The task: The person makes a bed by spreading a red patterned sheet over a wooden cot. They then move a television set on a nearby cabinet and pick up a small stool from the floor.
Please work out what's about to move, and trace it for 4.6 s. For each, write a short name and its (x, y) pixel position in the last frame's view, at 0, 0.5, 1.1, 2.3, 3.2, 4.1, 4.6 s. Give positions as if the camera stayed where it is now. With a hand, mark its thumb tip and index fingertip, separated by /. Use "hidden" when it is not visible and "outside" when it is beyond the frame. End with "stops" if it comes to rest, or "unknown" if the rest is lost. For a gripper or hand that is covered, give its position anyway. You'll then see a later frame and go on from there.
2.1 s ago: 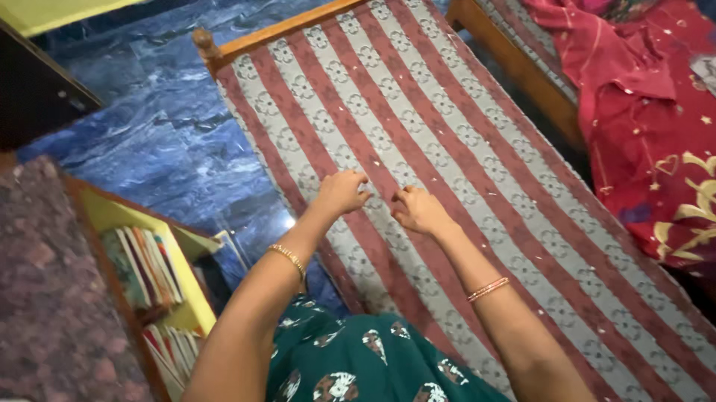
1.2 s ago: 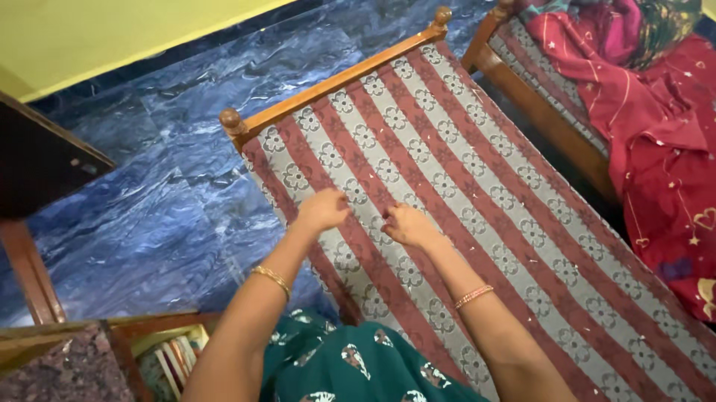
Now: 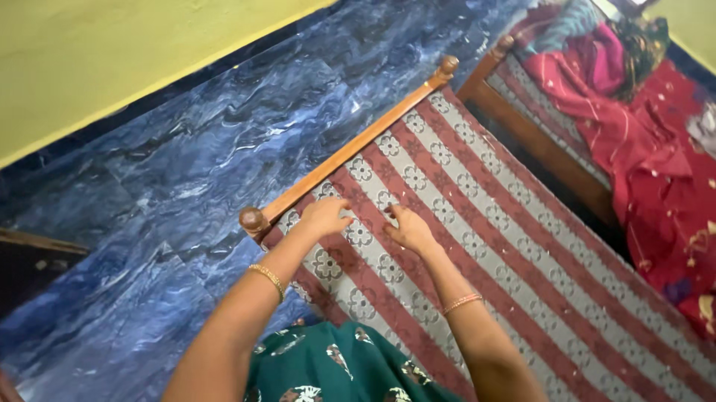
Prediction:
left hand: (351, 220)/(350, 209) (269, 173)/(265, 161) (183, 88)/(180, 71) outside outside outside outside
right hand: (384, 226)/(388, 212) (329, 190)/(339, 175) (228, 104)/(243, 105) outside outside outside outside/(514, 2)

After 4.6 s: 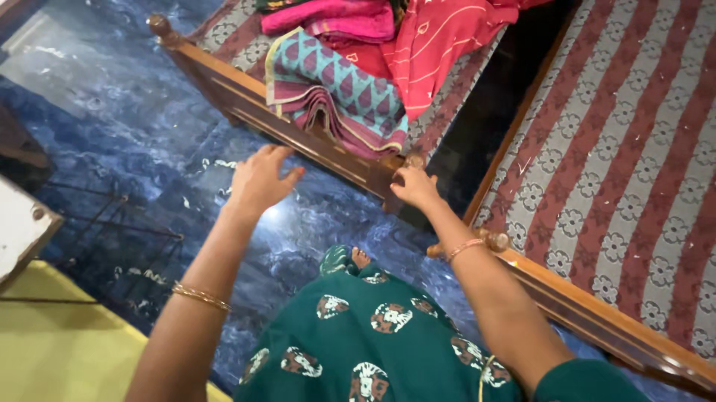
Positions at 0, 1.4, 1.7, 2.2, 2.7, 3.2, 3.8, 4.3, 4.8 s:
wooden cot piled with red sheet and clothes: (358, 73) (358, 73) (329, 60) (342, 78) (342, 91) (343, 97) (351, 86) (348, 87) (365, 110)
left hand: (303, 171)/(292, 150) (337, 133)/(340, 125) (389, 156)/(393, 148) (429, 161)/(430, 159) (432, 166)/(427, 162) (427, 160)/(421, 158) (430, 153)/(421, 152) stops
right hand: (391, 189)/(396, 180) (397, 173)/(415, 171) (400, 182)/(413, 170) (399, 185)/(403, 179) (397, 187)/(398, 185) (391, 176)/(391, 173) (392, 174)/(390, 169) (400, 178)/(397, 173) (397, 169)/(392, 163)

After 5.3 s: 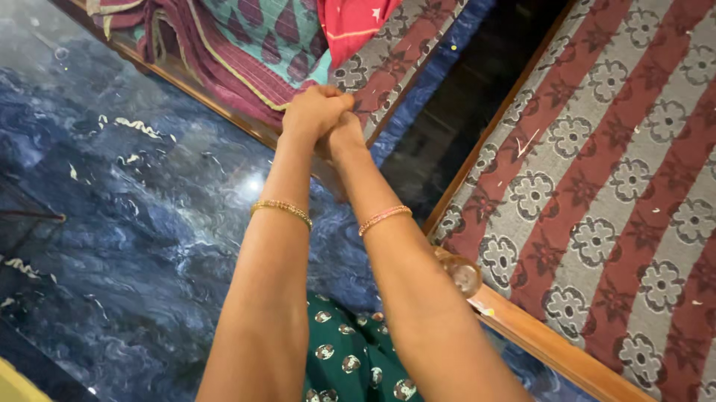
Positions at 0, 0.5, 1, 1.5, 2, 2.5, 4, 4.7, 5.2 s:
wooden cot with bare striped mattress: (604, 212) (604, 212) (604, 212) (663, 239) (616, 261) (582, 271) (584, 221) (619, 199) (652, 225)
wooden cot piled with red sheet and clothes: (280, 45) outside (306, 2) stops
left hand: (348, 101)/(341, 98) (354, 110)/(345, 106) (422, 146)/(409, 117) (506, 319)/(511, 273) (463, 304)/(472, 308) (462, 300)/(475, 305) (471, 307)/(484, 313) (421, 259)/(444, 271) (452, 260)/(478, 252)
right hand: (320, 134)/(317, 127) (318, 156)/(322, 129) (434, 188)/(440, 176) (509, 272)/(477, 265) (511, 300)/(479, 281) (505, 305)/(482, 286) (516, 321)/(491, 297) (471, 282)/(452, 262) (471, 272)/(454, 252)

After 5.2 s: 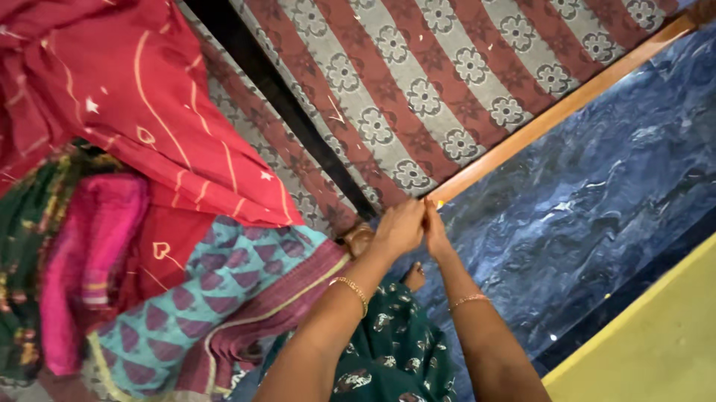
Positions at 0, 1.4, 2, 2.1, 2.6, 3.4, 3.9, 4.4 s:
wooden cot with bare striped mattress: (447, 84) outside stops
left hand: (422, 224)/(424, 207) (597, 192)/(589, 174) (691, 75)/(688, 62) outside outside outside outside outside
right hand: (431, 201)/(415, 200) (624, 211)/(615, 206) outside outside outside outside outside outside

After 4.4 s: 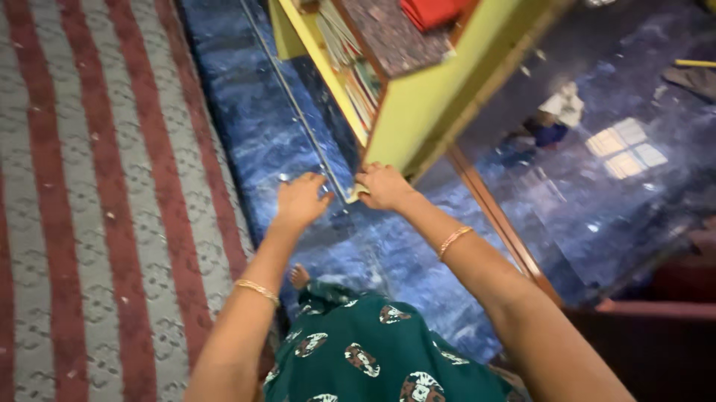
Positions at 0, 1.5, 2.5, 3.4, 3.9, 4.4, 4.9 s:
wooden cot with bare striped mattress: (101, 212) (101, 212) (101, 212) (101, 212) outside outside outside
left hand: (332, 197)/(324, 181) outside outside outside outside outside outside
right hand: (362, 197)/(360, 183) outside outside outside outside outside outside

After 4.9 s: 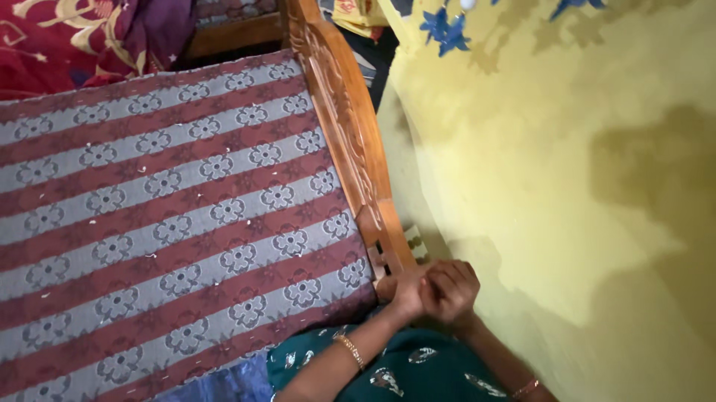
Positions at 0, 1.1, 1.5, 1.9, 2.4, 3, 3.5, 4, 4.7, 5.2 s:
wooden cot with bare striped mattress: (185, 218) (158, 242) (162, 237) (173, 252) (162, 234) (170, 178) (170, 177) (183, 169) (193, 165) (147, 183)
left hand: (444, 284)/(443, 274) (447, 283)/(449, 275) (450, 287)/(446, 277) (450, 280)/(446, 271) (356, 183)/(348, 173) (370, 92)/(345, 98) (373, 88)/(354, 97) (375, 89)/(353, 94) (374, 89)/(347, 89) (340, 118)/(324, 112)
right hand: (425, 278)/(429, 276) (430, 266)/(437, 269) (428, 262)/(437, 270) (428, 265)/(437, 277) (371, 184)/(390, 159) (359, 134)/(383, 124) (355, 131)/(385, 102) (362, 121)/(377, 95) (367, 121)/(378, 98) (364, 135)/(385, 106)

